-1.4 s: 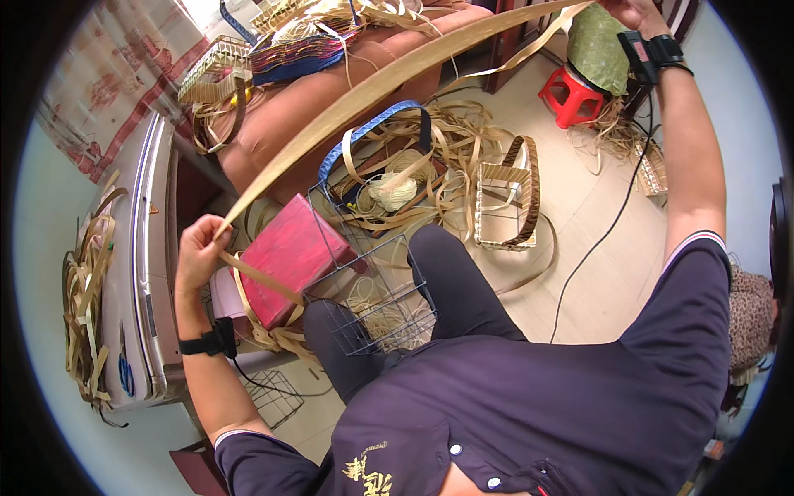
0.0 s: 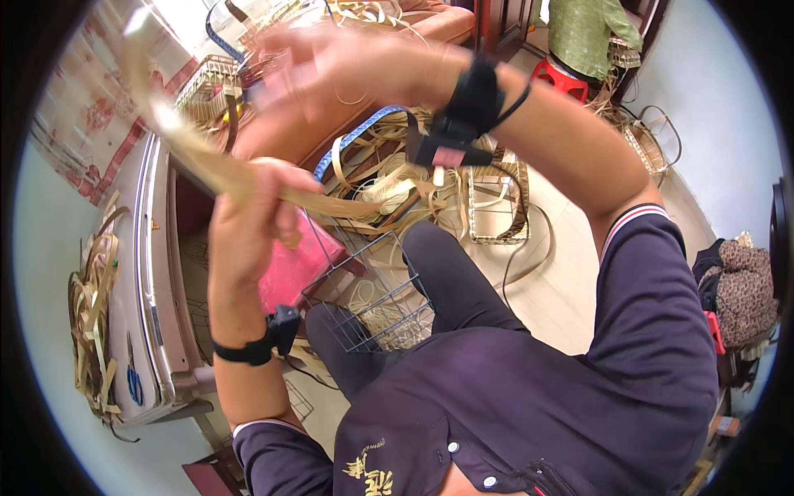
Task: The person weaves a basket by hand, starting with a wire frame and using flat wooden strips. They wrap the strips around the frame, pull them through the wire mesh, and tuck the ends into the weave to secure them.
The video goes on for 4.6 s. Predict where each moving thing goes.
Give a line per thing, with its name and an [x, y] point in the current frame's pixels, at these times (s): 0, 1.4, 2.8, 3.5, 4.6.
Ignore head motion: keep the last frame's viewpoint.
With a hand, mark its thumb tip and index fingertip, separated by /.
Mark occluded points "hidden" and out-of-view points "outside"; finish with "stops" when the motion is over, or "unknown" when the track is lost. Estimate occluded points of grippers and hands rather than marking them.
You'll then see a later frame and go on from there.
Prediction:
long flat tan weaving strip: [205, 164] [311, 182] [300, 186] [289, 95] [293, 137]
left hand: [264, 166]/[299, 176] [159, 217]/[167, 194] [124, 264]/[125, 269] [102, 229]/[110, 228] [315, 161]/[314, 176]
right hand: [259, 121]/[249, 116] [390, 94]/[387, 84] [492, 59]/[495, 61] [459, 72]/[458, 77] [339, 123]/[333, 121]

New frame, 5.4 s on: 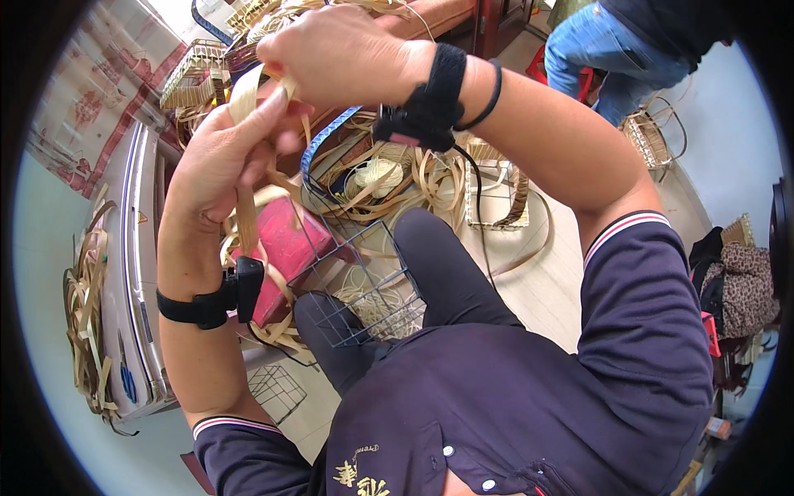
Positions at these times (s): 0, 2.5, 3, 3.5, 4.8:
long flat tan weaving strip: [248, 89] [303, 155] [383, 24] [419, 65] [433, 214]
left hand: [281, 91]/[298, 114] outside [224, 156]/[227, 160] [188, 124]/[201, 114] [388, 33]/[410, 29]
right hand: [289, 77]/[283, 65] [265, 85]/[243, 86] unknown

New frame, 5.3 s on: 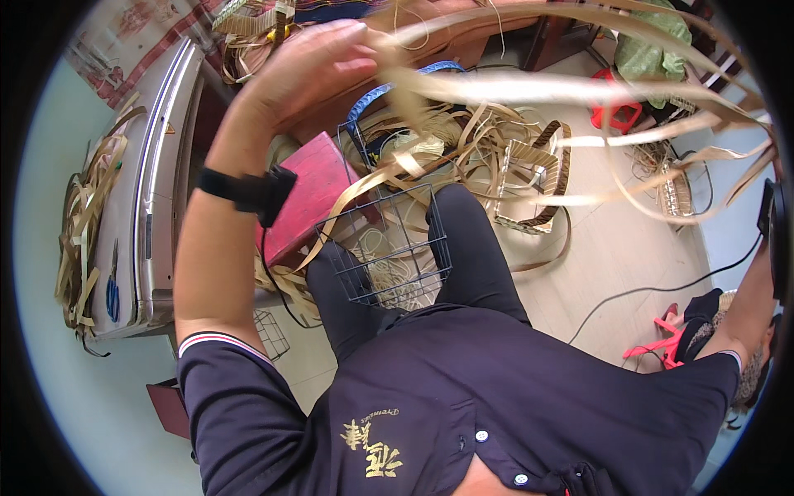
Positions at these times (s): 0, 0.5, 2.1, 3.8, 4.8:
long flat tan weaving strip: [558, 89] [586, 215] [587, 51] [602, 123] [560, 172]
left hand: [364, 42]/[384, 45] [363, 196]/[337, 153] [187, 92]/[191, 91] [353, 58]/[359, 66] [404, 114]/[415, 113]

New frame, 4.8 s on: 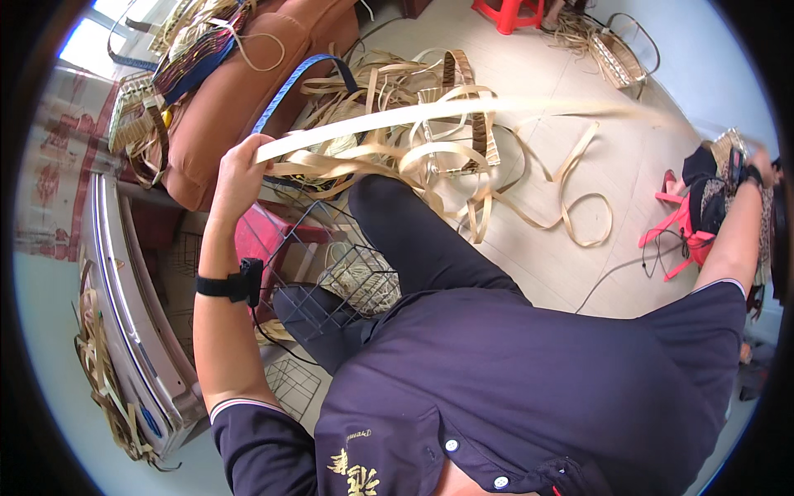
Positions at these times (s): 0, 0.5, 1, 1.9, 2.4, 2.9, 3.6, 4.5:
long flat tan weaving strip: [459, 109] [380, 107] [457, 46] [281, 147] [412, 2] [331, 143] [360, 156] [374, 233]
left hand: [267, 142]/[277, 134] [317, 105]/[329, 87] [288, 177]/[284, 155] [162, 196]/[174, 201] [333, 138]/[346, 131] [212, 136]/[223, 126] [154, 330]/[164, 315] [248, 320]/[248, 317]

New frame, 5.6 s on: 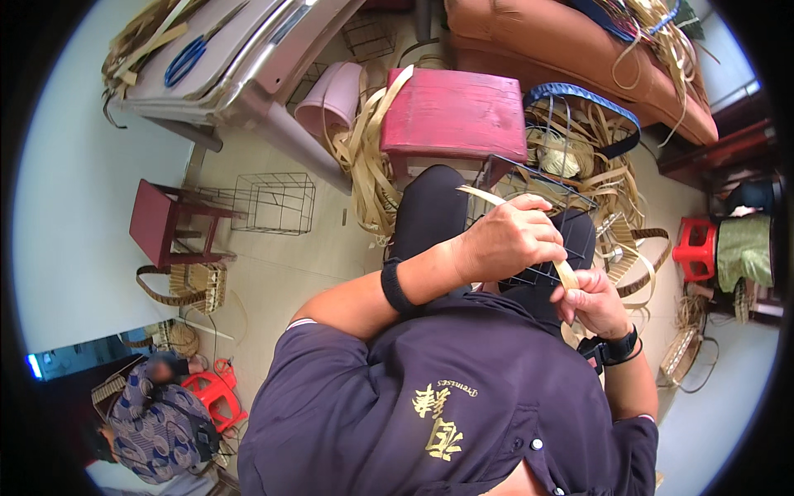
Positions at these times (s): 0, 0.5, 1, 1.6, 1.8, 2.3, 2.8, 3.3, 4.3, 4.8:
long flat tan weaving strip: [562, 267] [569, 319] [594, 300] [645, 275] [636, 257] [646, 254] [755, 229] [760, 219] [771, 191] [685, 237]
bare dark wire basket frame: [533, 217] [533, 217] [522, 233] [519, 228] [515, 226] [509, 235] [519, 235] stops
woven basket with brown handle: [623, 254] [623, 254] [623, 254] [623, 254] [623, 254] [612, 257] [672, 286] [738, 178] outside outside
left hand: [548, 259]/[556, 253] [484, 188]/[491, 183] [506, 162]/[511, 145] [488, 183]/[498, 167] [487, 184]/[496, 168] [497, 194]/[504, 176] [605, 214]/[636, 153] [673, 238]/[677, 223] outside unknown
right hand: [568, 292]/[555, 299] [598, 361]/[592, 363] [625, 351]/[617, 352] [652, 288]/[662, 280] [627, 290]/[624, 281] [630, 271]/[623, 272] [757, 279]/[751, 281] unknown

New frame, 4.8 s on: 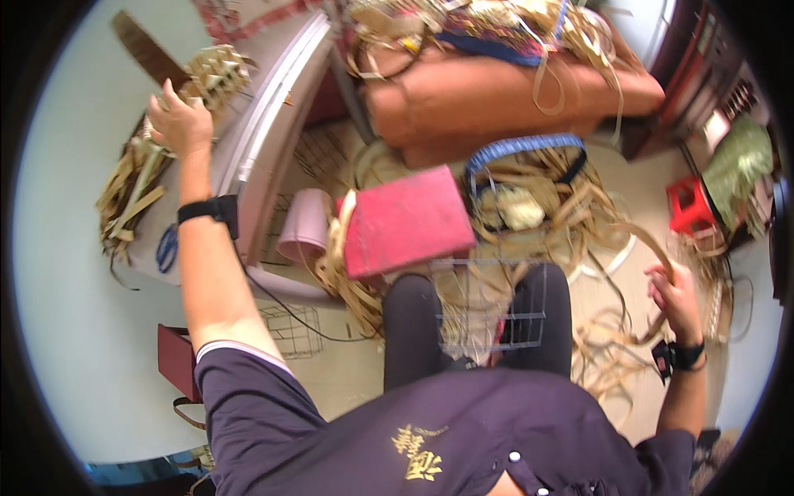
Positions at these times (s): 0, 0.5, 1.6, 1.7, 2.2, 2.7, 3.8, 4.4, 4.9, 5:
long flat tan weaving strip: [648, 242] [588, 328] [529, 362] [523, 358] [481, 315] [472, 297] [472, 323] stops
woven basket with brown handle: [205, 84] [206, 108] stops
left hand: [194, 92]/[168, 79] [452, 327]/[455, 308] [447, 244]/[448, 233] [456, 237]/[456, 232] [469, 267]/[457, 278] [469, 248]/[474, 249] [472, 304]/[473, 298] [466, 264]/[473, 260] [462, 297]/[472, 291] [460, 297]/[472, 290]
right hand: [654, 274]/[648, 274] [584, 344]/[576, 351] [554, 377]/[544, 377] [543, 371]/[535, 372] [489, 332]/[479, 333] [479, 321]/[469, 326] [471, 355]/[453, 365] [476, 356]/[471, 364] [477, 337]/[465, 336] [480, 334]/[469, 332]

